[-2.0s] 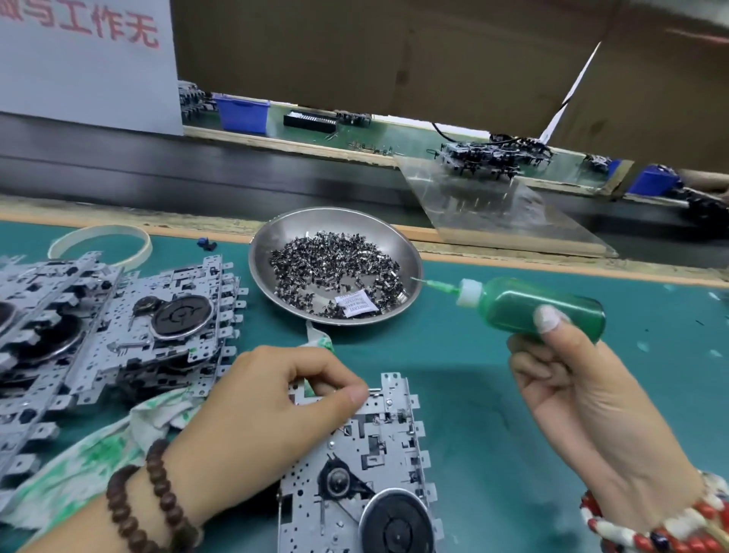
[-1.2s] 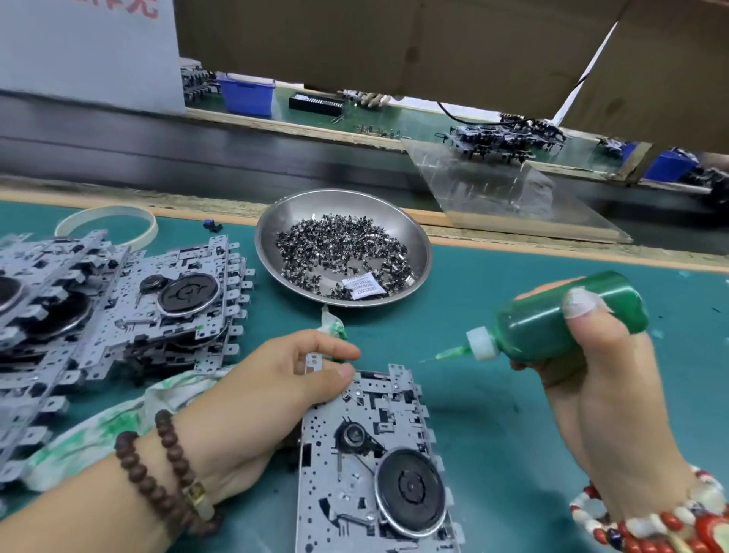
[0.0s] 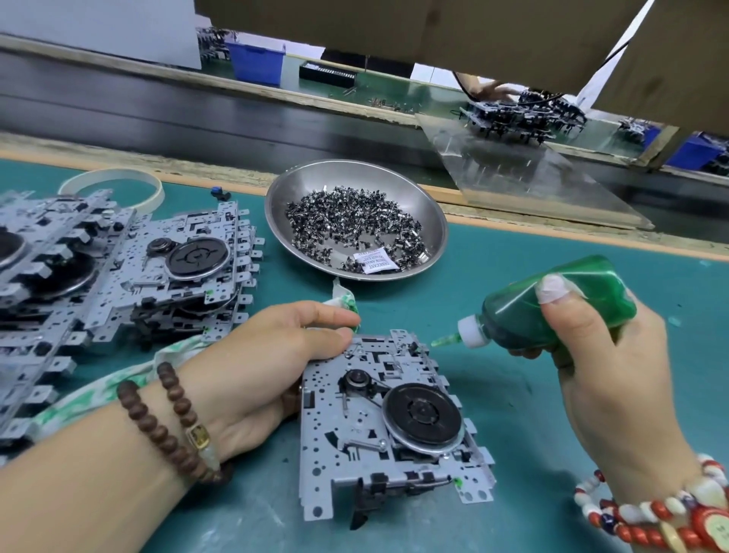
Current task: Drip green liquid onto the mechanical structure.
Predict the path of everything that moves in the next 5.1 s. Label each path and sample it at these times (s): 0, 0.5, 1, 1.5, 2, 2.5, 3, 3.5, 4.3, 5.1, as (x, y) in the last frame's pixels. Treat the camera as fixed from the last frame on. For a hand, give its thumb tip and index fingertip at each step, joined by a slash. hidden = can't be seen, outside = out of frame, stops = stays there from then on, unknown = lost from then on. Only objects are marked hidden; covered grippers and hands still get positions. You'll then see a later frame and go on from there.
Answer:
right hand: (545, 284)/(520, 304) (561, 284)/(514, 301) (558, 289)/(517, 305) (560, 290)/(515, 295) (554, 282)/(512, 300) (561, 282)/(517, 294) (560, 281)/(516, 290) (558, 285)/(516, 291) (545, 279)/(515, 295) (553, 286)/(529, 294)

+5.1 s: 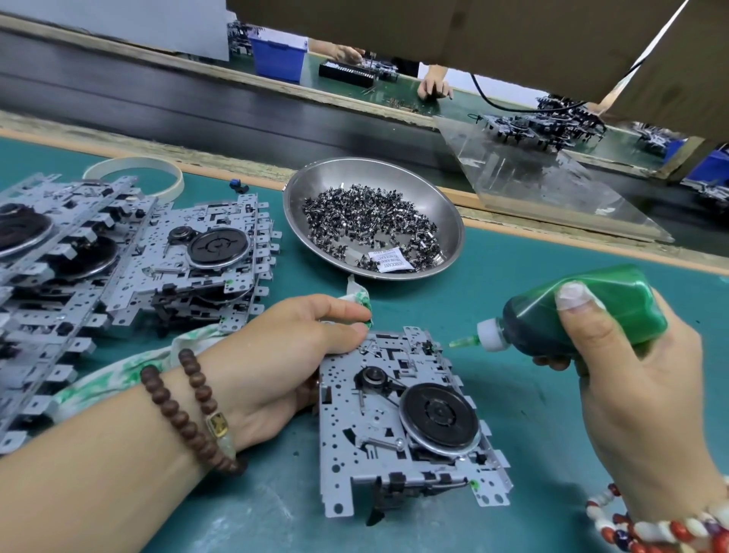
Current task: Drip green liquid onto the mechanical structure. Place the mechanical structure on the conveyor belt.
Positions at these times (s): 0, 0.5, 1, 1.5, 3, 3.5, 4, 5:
green squeeze bottle: (574, 312) (543, 336) (508, 353) (506, 354) (488, 340) (488, 330) (488, 321) (488, 321)
grey metal mechanism with black flywheel: (407, 416) (393, 433) (394, 434) (394, 435) (423, 382) (551, 253) (636, 155) (543, 156)
left hand: (365, 336)/(376, 323) (374, 327)/(381, 313) (378, 325)/(385, 311) (380, 325)/(383, 313) (382, 306)/(393, 287) (452, 183)/(481, 168) (548, 117)/(503, 123) (498, 177)/(507, 181)
right hand: (577, 293)/(551, 300) (570, 330)/(508, 334) (509, 337)/(461, 336) (505, 339)/(458, 338) (479, 369)/(482, 316) (697, 286)/(580, 271) (670, 206)/(635, 201) (547, 187)/(560, 194)

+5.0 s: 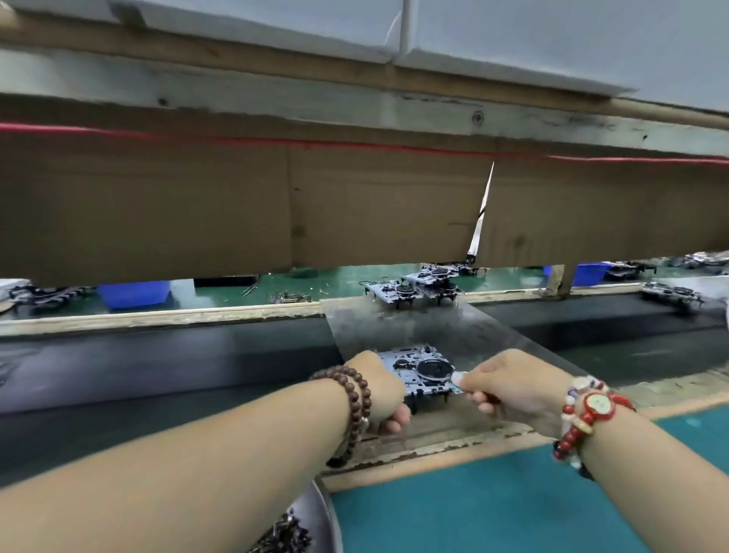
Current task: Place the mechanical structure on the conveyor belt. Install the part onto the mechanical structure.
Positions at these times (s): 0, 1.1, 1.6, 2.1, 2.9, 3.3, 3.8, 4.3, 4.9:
grey metal mechanism with black flywheel: (419, 373) (414, 366) (405, 352) (384, 311) stops
left hand: (387, 388)/(396, 399) (379, 373)/(390, 387) (377, 368)/(385, 374) (362, 343)/(357, 327) unknown
right hand: (448, 382)/(464, 396) (439, 366)/(455, 384) (431, 358)/(438, 375) (436, 361)/(437, 357) outside unknown

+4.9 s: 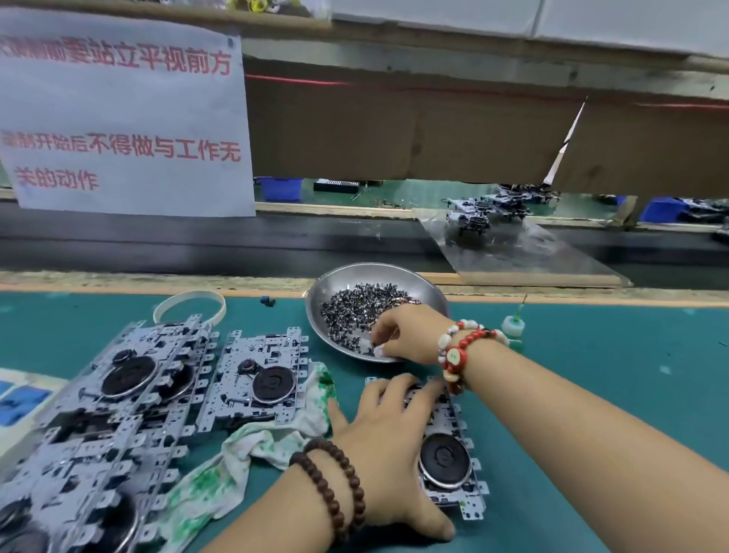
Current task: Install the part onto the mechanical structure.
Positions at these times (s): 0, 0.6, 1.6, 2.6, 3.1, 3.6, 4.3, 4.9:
small black metal part: hidden (382, 327) (448, 388) (436, 392) (446, 389) (444, 397) (437, 400) (438, 400)
left hand: (454, 527)/(443, 369) (458, 527)/(432, 360) (431, 384)/(436, 388) (435, 381)/(434, 402) (417, 373)/(426, 382) (421, 374)/(429, 379) (422, 379)/(437, 387) (435, 386)/(436, 399)
right hand: (372, 345)/(369, 337) (386, 314)/(379, 317) (448, 390)/(448, 385) (435, 402)/(429, 394) (442, 394)/(441, 393) (440, 404)/(443, 402) (439, 408)/(439, 407) (437, 405)/(438, 407)

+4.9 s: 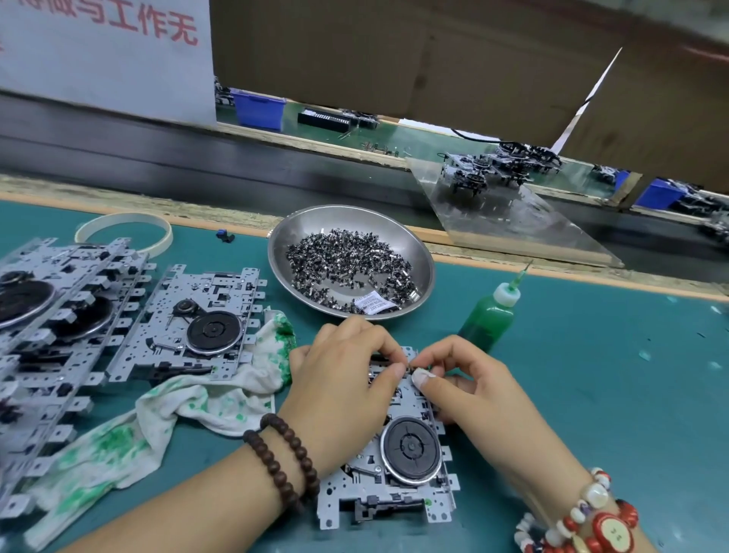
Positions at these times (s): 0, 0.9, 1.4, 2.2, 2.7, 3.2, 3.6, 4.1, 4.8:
left hand: (409, 352)/(408, 367) (408, 352)/(411, 369) (407, 349)/(409, 357) (405, 347)/(408, 362) (401, 364)/(421, 362) (400, 367)/(422, 361) (396, 373)/(424, 367) (400, 374)/(424, 374) (375, 349)/(382, 361)
right hand: (407, 373)/(409, 375) (409, 376)/(411, 371) (412, 376)/(406, 371) (416, 376)/(408, 368) (412, 373)/(414, 358) (412, 372)/(411, 360) (411, 371)/(410, 357) (409, 368)/(410, 357) (476, 322)/(489, 316)

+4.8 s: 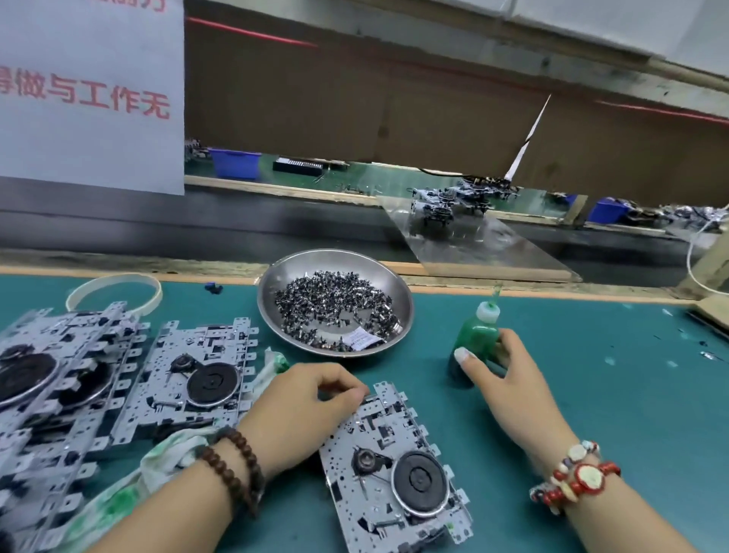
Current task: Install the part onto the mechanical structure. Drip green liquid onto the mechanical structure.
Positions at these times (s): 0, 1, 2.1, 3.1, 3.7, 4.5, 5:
green squeeze bottle: (474, 345) (477, 351) (478, 356) (473, 358) (471, 360) (473, 359) (467, 362)
left hand: (365, 383)/(373, 394) (360, 382)/(361, 403) (362, 381)/(366, 401) (362, 381)/(366, 399) (363, 381)/(367, 400) (363, 381)/(364, 402) (370, 375)/(376, 394)
right hand: (455, 346)/(466, 340) (478, 359)/(460, 344) (476, 360)/(464, 345) (466, 363)/(462, 351) (473, 365)/(459, 351) (470, 363)/(458, 350) (468, 361)/(447, 364)

